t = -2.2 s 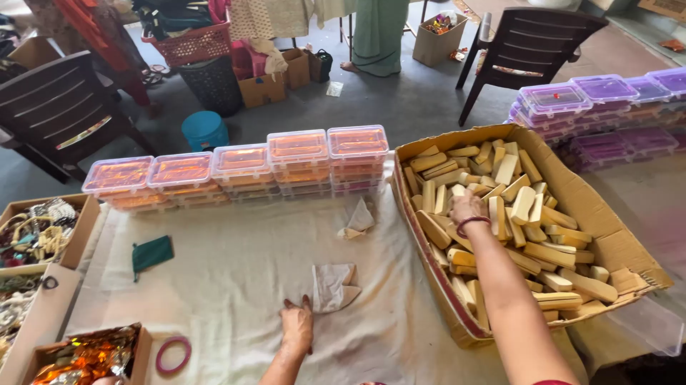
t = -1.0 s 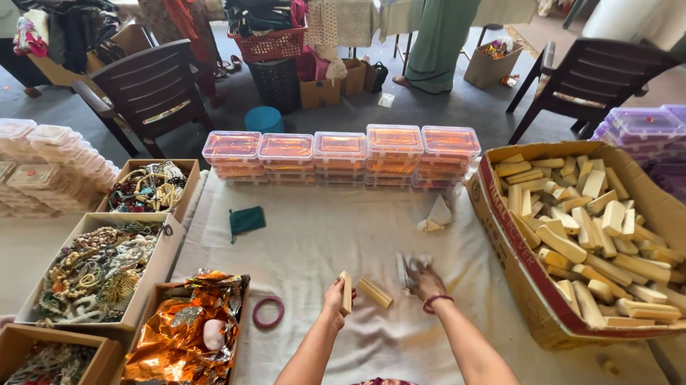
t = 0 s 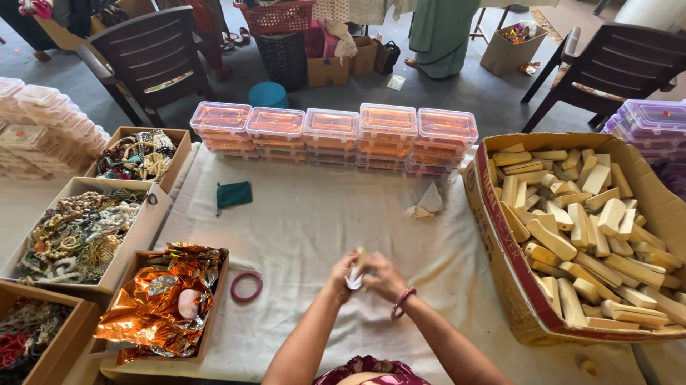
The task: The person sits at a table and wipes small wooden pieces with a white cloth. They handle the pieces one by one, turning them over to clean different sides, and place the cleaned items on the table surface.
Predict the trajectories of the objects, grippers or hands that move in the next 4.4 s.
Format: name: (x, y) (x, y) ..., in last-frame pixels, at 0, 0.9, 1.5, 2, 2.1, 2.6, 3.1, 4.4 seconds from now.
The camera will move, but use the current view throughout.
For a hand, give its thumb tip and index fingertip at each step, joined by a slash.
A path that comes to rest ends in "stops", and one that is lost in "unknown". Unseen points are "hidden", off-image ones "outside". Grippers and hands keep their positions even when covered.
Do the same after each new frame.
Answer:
white wiping cloth: (354, 278) (357, 241) (341, 267) (353, 243) (339, 262) (353, 241) (368, 242) (365, 230)
left hand: (355, 252)/(362, 251) (331, 238)/(361, 239) (347, 244)/(359, 247) (346, 246)/(360, 242) (334, 239)/(354, 240) (333, 237)/(361, 239) (355, 252)/(361, 248) (339, 242)/(369, 247)
right hand: (364, 279)/(361, 270) (354, 272)/(361, 250) (348, 278)/(348, 253) (343, 270)/(354, 242) (338, 285)/(345, 253) (347, 270)/(355, 239) (376, 259)/(374, 244) (365, 265)/(363, 247)

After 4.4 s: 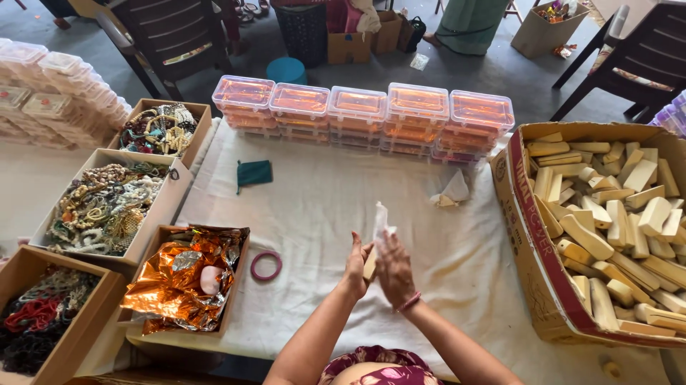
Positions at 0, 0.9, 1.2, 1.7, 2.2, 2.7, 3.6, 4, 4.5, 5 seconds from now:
white wiping cloth: (382, 222) (400, 253) (383, 251) (363, 267) (371, 272) (390, 243) (399, 252) (378, 264) (396, 268) hidden
small pale wooden block: (371, 263) (383, 261) (375, 245) (365, 243) (365, 248) (377, 263) (387, 255) (347, 256) (384, 255) (367, 247)
left hand: (353, 232)/(384, 240) (387, 245)/(389, 249) (375, 241)/(368, 228) (358, 232)/(364, 225) (356, 234)/(365, 229) (372, 237)/(389, 242) (392, 249)/(389, 243) (341, 243)/(344, 245) (379, 254)/(367, 239) (360, 236)/(368, 235)
right hand: (379, 258)/(379, 239) (400, 246)/(397, 237) (381, 253)/(380, 238) (363, 273)/(363, 250) (376, 261)/(372, 247) (387, 247)/(387, 234) (400, 244)/(397, 237) (388, 263)/(387, 252) (386, 266)/(393, 262) (367, 274)/(366, 257)

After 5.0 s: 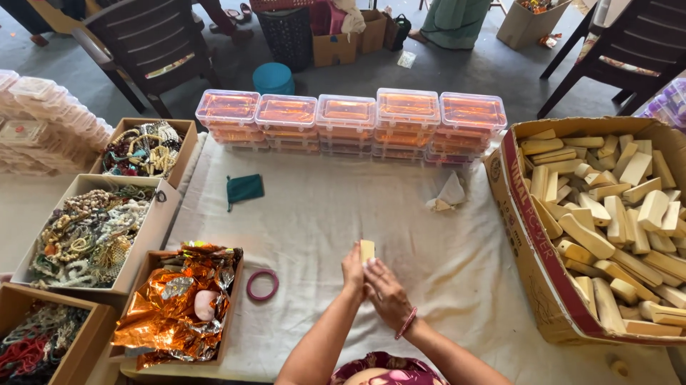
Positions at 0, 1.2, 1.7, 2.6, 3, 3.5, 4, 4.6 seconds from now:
white wiping cloth: hidden (381, 258) (391, 256) (392, 262) (397, 242) (389, 268) (400, 259) (403, 259)
small pale wooden block: (367, 255) hidden (376, 276) (384, 263) (393, 246) (406, 259) (419, 272) (419, 272)
left hand: (359, 244)/(367, 241) (348, 246)/(378, 247) (358, 249)/(379, 253) (379, 250)/(381, 245) (364, 233)/(391, 232) (383, 244)/(379, 233) (369, 281)/(371, 258) (382, 275)/(380, 254)
right hand: (369, 284)/(367, 267) (362, 291)/(365, 259) (377, 279)/(372, 263) (398, 253)/(391, 246) (387, 262)/(385, 243) (391, 255)/(381, 249) (410, 273)/(402, 264) (400, 274)/(392, 258)

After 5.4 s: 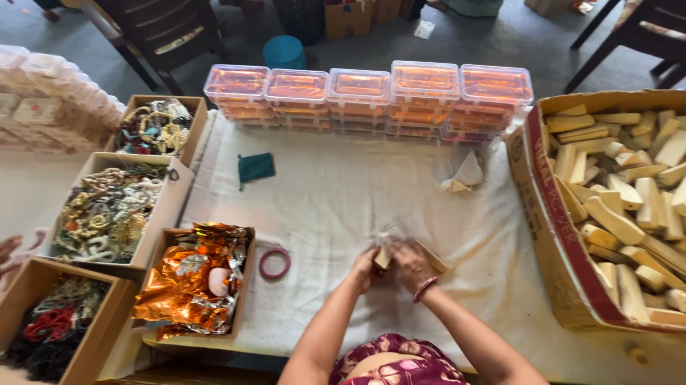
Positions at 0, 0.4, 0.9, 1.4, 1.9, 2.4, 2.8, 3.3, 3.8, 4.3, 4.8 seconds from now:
white wiping cloth: (386, 237) (397, 236) (375, 247) (399, 237) (373, 247) (388, 251) (400, 255) (388, 256) (376, 258) (389, 240) (369, 252)
left hand: (378, 248)/(385, 255) (374, 248)/(383, 255) (364, 241)/(380, 251) (366, 243)/(376, 258) (367, 241)/(372, 258) (373, 238)/(379, 255) (367, 241)/(380, 252) (367, 239)/(376, 256) (368, 239)/(376, 258) (366, 239)/(374, 257) (364, 235)/(372, 257)
right hand: (397, 259)/(383, 244) (397, 252)/(387, 240) (373, 264)/(367, 253) (390, 254)/(388, 243) (379, 266)/(371, 251) (386, 245)/(384, 238) (375, 257)/(373, 245) (386, 252)/(376, 244) (386, 257)/(379, 251) (391, 246)/(382, 241) (378, 256)/(371, 250)

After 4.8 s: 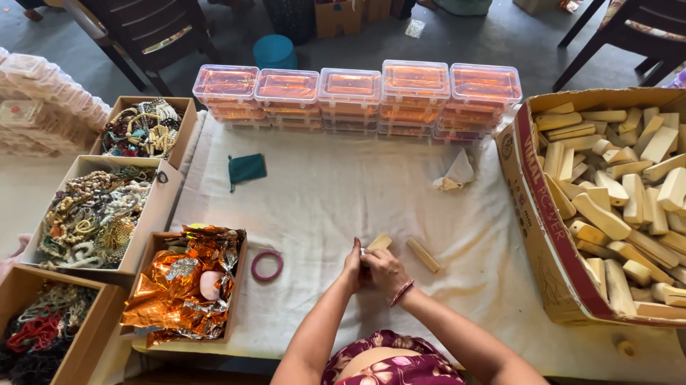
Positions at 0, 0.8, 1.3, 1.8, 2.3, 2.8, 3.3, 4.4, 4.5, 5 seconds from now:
white wiping cloth: (364, 253) (392, 242) (399, 219) (386, 239) (379, 232) (377, 236) (383, 231) (397, 239) (393, 242) (381, 274)
small pale wooden block: (378, 245) (376, 228) (377, 240) (379, 252) (371, 222) (368, 225) (378, 223) (383, 248) (381, 246) (369, 244)
left hand: (359, 237)/(368, 259) (381, 236)/(375, 225) (364, 220)/(388, 212) (375, 222)/(394, 237) (368, 222)/(370, 210) (360, 222)/(372, 214) (366, 222)/(376, 214) (387, 241)/(384, 226) (383, 238)/(381, 224) (366, 236)/(364, 221)
right hand: (374, 258)/(366, 252) (396, 231)/(391, 223) (372, 248)/(378, 216) (385, 236)/(389, 223) (383, 257)/(373, 253) (367, 262)/(363, 244) (372, 256)/(368, 241) (395, 237)/(390, 235) (391, 245)/(386, 242) (384, 261)/(381, 257)

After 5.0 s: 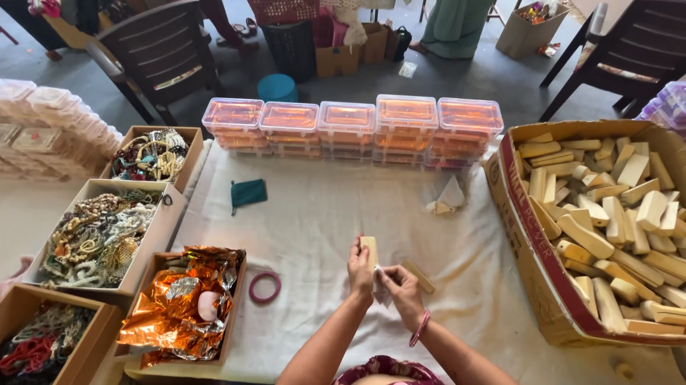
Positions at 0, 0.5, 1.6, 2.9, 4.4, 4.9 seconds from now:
white wiping cloth: (381, 284) (394, 260) (387, 258) (378, 260) (379, 264) (373, 270)
small pale wooden block: (369, 255) (386, 247) (382, 247) (368, 282) (368, 288) (376, 265)
left hand: (366, 246)/(364, 233) (384, 244)/(388, 235) (366, 231)/(384, 233) (349, 251)/(379, 259) stops
right hand: (384, 271)/(381, 268) (393, 250)/(394, 252) (388, 249)/(385, 242) (379, 277)/(371, 268) (373, 283)/(369, 273) (371, 288)/(368, 277)

